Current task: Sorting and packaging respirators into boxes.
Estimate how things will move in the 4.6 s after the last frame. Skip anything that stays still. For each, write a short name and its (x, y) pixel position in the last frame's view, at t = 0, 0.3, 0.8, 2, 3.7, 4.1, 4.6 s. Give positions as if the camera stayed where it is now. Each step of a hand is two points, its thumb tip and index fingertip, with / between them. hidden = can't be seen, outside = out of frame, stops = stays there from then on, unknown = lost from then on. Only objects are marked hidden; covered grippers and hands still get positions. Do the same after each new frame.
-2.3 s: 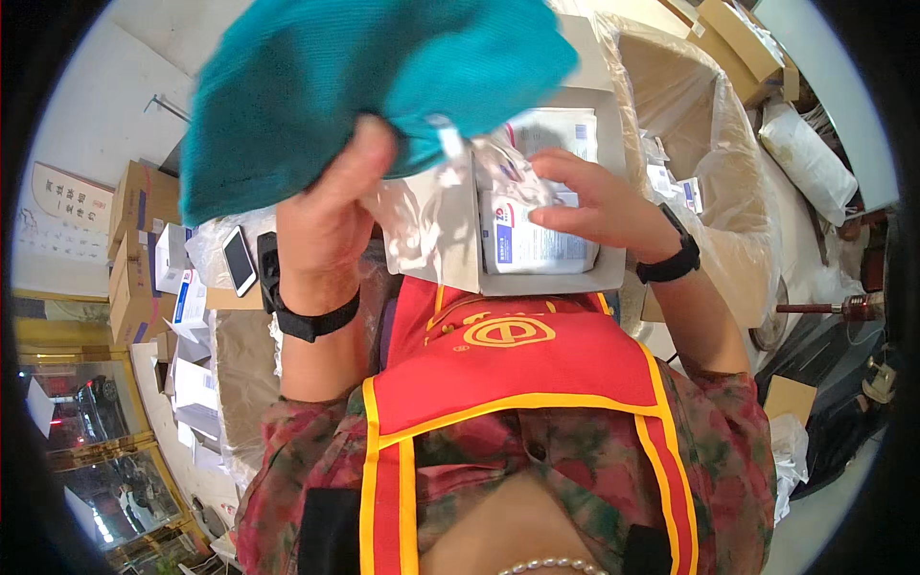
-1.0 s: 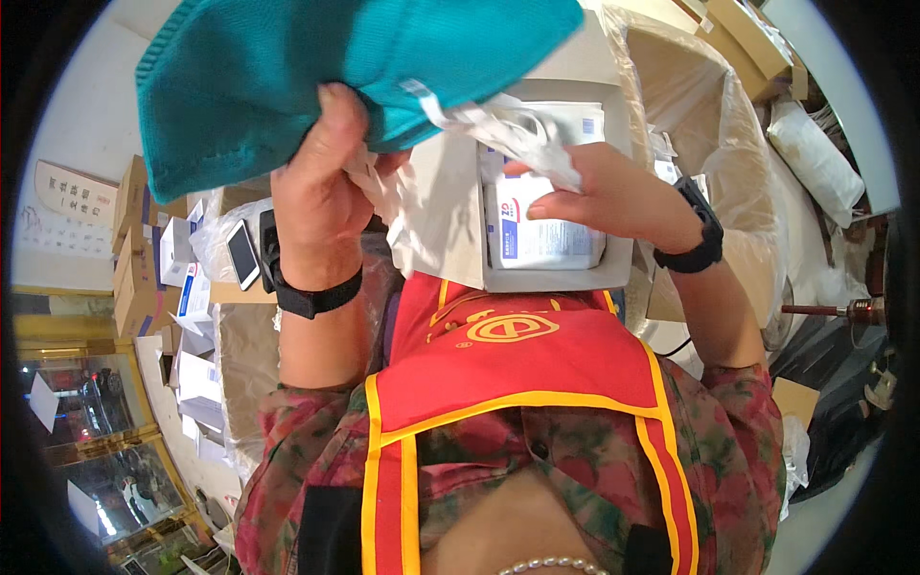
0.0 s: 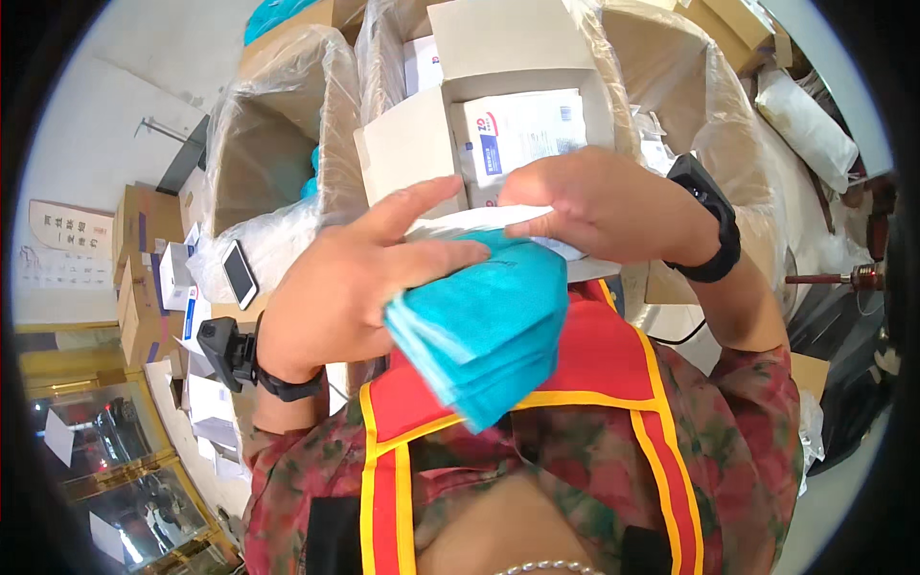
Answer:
stack of teal respirators: (482, 323) (510, 319) (503, 339) (426, 310) (410, 297) (221, 146) (266, 91)
left hand: (441, 297)/(478, 251) (435, 304)/(482, 266) (437, 317)/(472, 261) (380, 287)/(410, 243) (358, 272)/(364, 231) (194, 181)/(213, 131) (230, 84)/(387, 5)
right hand: (523, 234)/(524, 217) (524, 239)/(503, 221) (580, 282)/(574, 264) (678, 180)/(664, 218) (676, 326)/(683, 332) (650, 176)/(637, 220) (445, 193)/(451, 242)

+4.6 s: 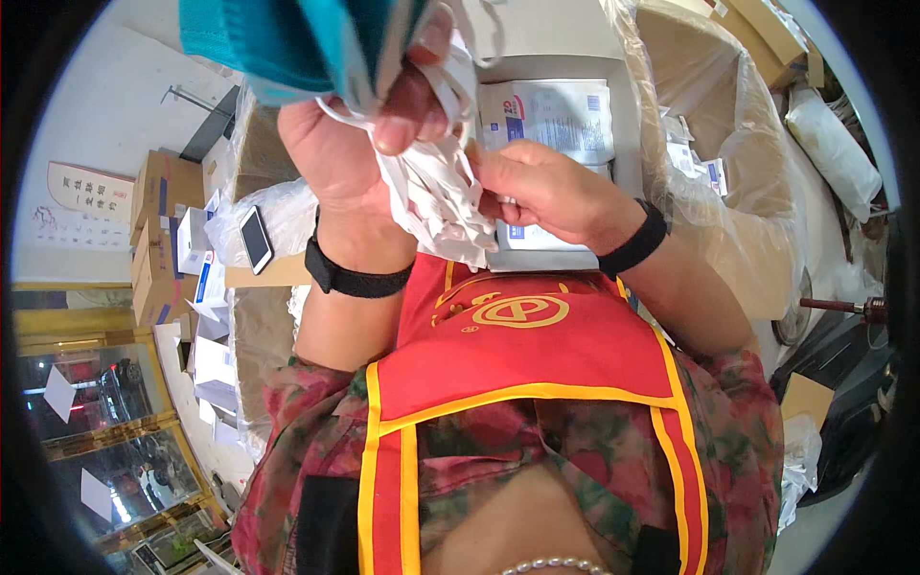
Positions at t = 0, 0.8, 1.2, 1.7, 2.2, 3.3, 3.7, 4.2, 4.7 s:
stack of teal respirators: (302, 43) (353, 168) (449, 289) (374, 217) (271, 83) (275, 55) (287, 134) (415, 84) (269, 44)
left hand: (269, 36)/outside (313, 160)/(405, 94) (403, 269)/(407, 224) (329, 207)/(328, 173) (254, 100)/(290, 83) (273, 91)/(325, 48) (315, 135)/(361, 82) (357, 102)/(419, 71) (274, 71)/(320, 40)
right hand: (467, 161)/(469, 211) (574, 215)/(580, 241) (638, 300)/(648, 295) (723, 328)/(726, 350) (644, 140)/(630, 187) (522, 228)/(535, 270) (506, 126)/(511, 163) (482, 129)/(458, 153) (506, 234)/(504, 261)

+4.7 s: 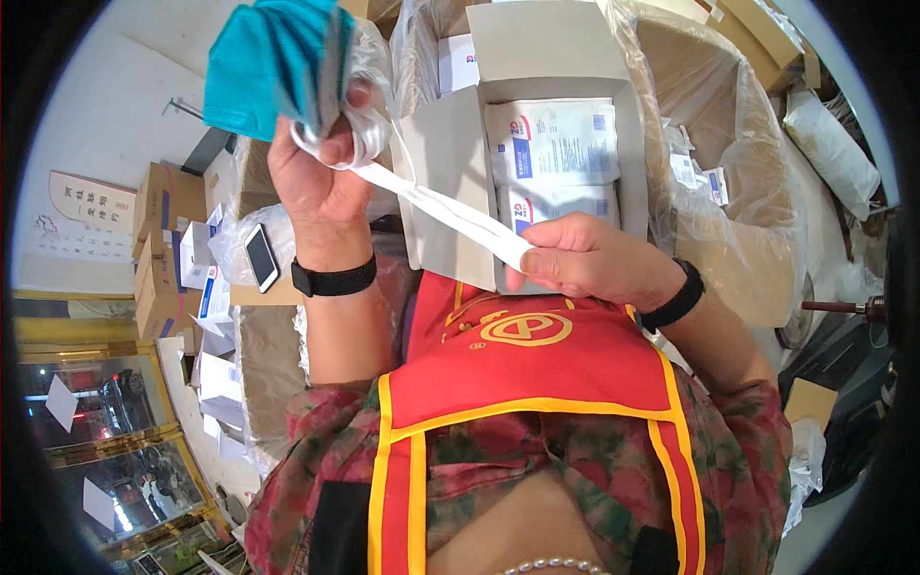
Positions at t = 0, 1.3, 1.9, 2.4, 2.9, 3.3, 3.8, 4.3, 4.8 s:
stack of teal respirators: (280, 65) (373, 178) (445, 199) (554, 261) (591, 148) (545, 136) (516, 249) (527, 344) (506, 147)
left hand: (285, 92)/(332, 61) (348, 181)/(342, 159) (439, 209)/(436, 173) (540, 234)/(528, 162) (510, 189)/(512, 94) (491, 179)/(512, 142) (481, 268)/(489, 225) (467, 416)/(463, 379) (458, 212)/(459, 176)
right hand: (523, 262)/(520, 288) (703, 325)/(697, 336) (698, 328)/(684, 327) (603, 243)/(580, 181) (608, 128)/(572, 95) (596, 198)/(561, 184) (586, 278)/(574, 267) (646, 490)/(629, 475) (574, 182)/(556, 180)

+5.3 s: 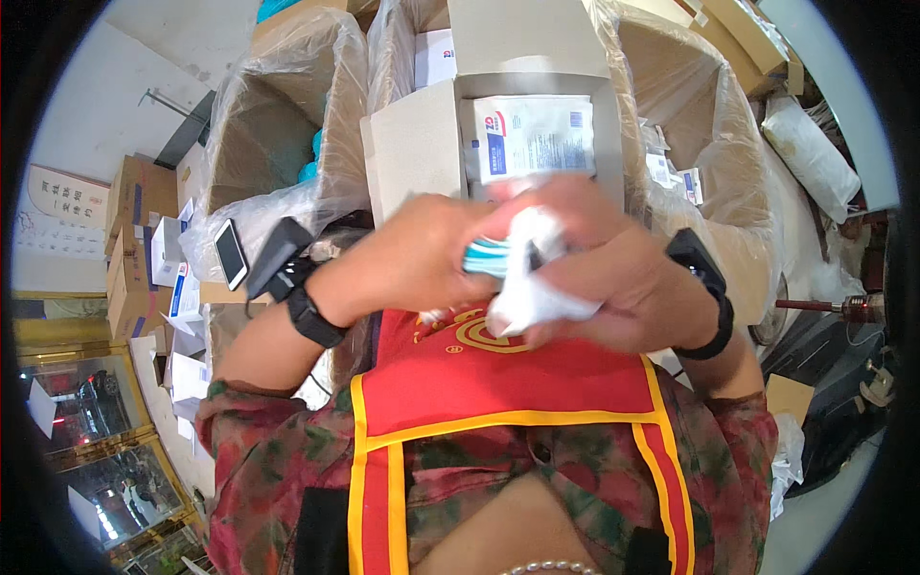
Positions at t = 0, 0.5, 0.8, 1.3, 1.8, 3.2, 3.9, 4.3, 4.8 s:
stack of teal respirators: (489, 256) (488, 351) (342, 230) (515, 145) (520, 164) (357, 193) (491, 107) (483, 226) (471, 352)
bunch of white elastic straps: hidden (657, 475) (778, 325) (584, 227) (574, 244) (690, 257) (490, 243) (526, 314) (660, 469)
left hand: (494, 286)/(517, 241) (419, 415)/(410, 404) (301, 276)/(298, 258) (512, 185)/(493, 136) (462, 165)/(488, 141) (325, 223)/(325, 210) (444, 133)/(459, 120) (517, 312)/(518, 267) (421, 409)/(419, 386)
right hand: (526, 330)/(527, 286) (648, 531)/(643, 505) (777, 358)/(734, 332) (556, 181)/(522, 148) (588, 146)/(544, 169) (688, 294)/(667, 270) (507, 271)/(447, 221) (531, 370)/(526, 344) (661, 538)/(671, 507)

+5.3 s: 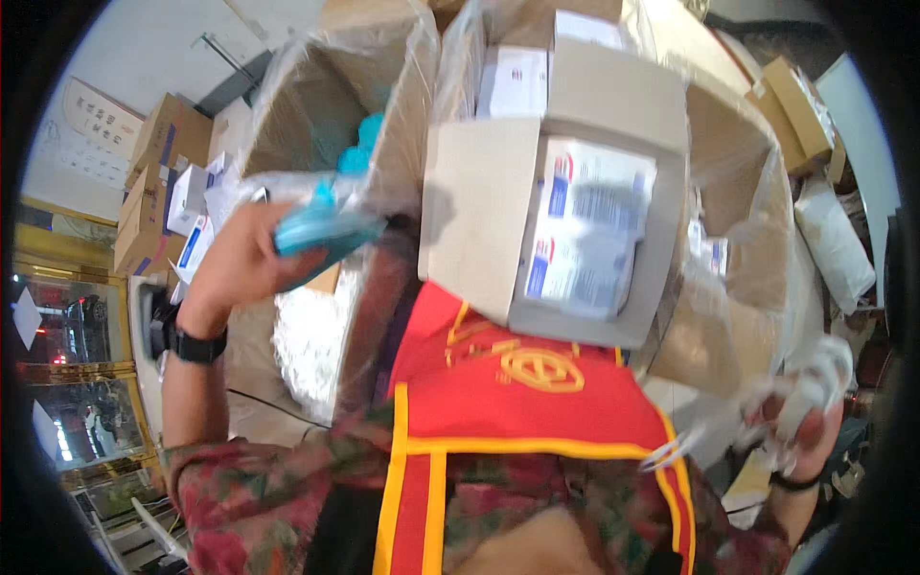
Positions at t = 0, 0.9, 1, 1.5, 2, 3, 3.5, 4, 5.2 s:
bunch of white elastic straps: (798, 400) (586, 253) (563, 251) (319, 251) hidden hidden hidden hidden hidden
white printed respirator packet: (598, 187) (598, 187) (598, 187) (598, 187) (597, 192) (562, 263) (598, 308) (583, 346) (692, 327)
left hand: (336, 268)/(345, 233) (575, 278)/(564, 199) (571, 277)/(573, 198) (308, 268)/(323, 234) (295, 267)/(279, 243) (557, 184)/(554, 204) (502, 191)/(498, 183) (529, 319)/(580, 304) (356, 175)/(352, 150)
right hand: (793, 410)/(768, 397) (611, 239)/(588, 248) (583, 247)/(551, 259) (583, 246)/(572, 233) (588, 186)/(582, 145) (597, 279)/(597, 271) (636, 295)/(646, 293) (596, 286)/(603, 278) (686, 255)/(701, 259)

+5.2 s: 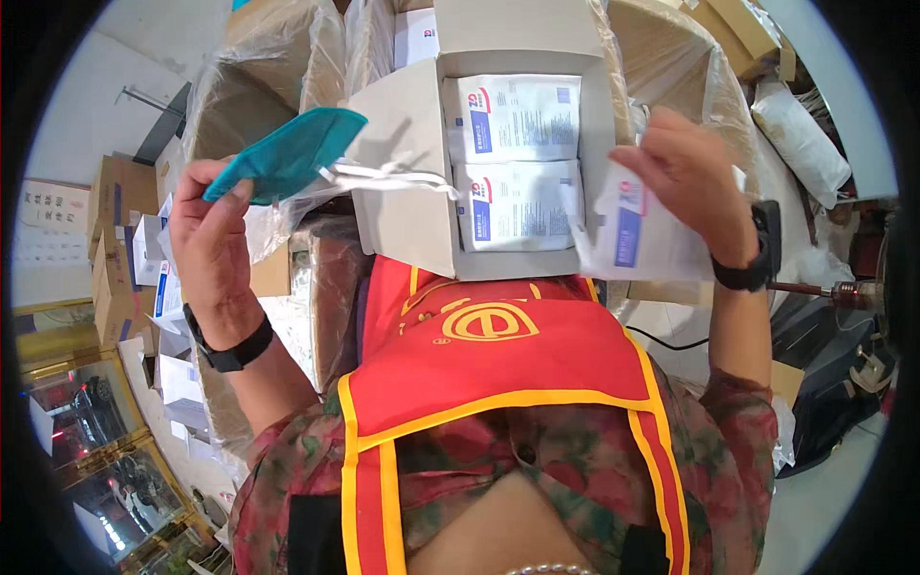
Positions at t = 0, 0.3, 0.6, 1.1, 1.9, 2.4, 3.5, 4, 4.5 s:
white printed respirator packet: (650, 230) (561, 238) (551, 251) (582, 255) (560, 288) (586, 277) (594, 288) (580, 290) (567, 301)
single teal respirator: (287, 155) (309, 196) (332, 261) (426, 272) (408, 222) (412, 283) (367, 274) (408, 331) (413, 337)
white printed respirator packet: (517, 206) (517, 206) (489, 210) (495, 204) (522, 188) (501, 210) (503, 227) (507, 260) (513, 263)
left hand: (246, 185)/(236, 163) (233, 196)/(232, 165) (326, 160)/(316, 187) (488, 184)/(488, 174) (418, 110)/(424, 120) (503, 196)/(504, 173) (428, 181)/(438, 137) (498, 249)/(500, 197) (495, 238)/(530, 174)
right hand: (620, 154)/(640, 155) (508, 180)/(515, 167) (516, 192)/(515, 183) (540, 184)/(540, 168) (570, 254)/(574, 245) (539, 198)/(556, 182) (586, 215)/(593, 198) (549, 218)/(565, 201) (541, 237)/(556, 222)

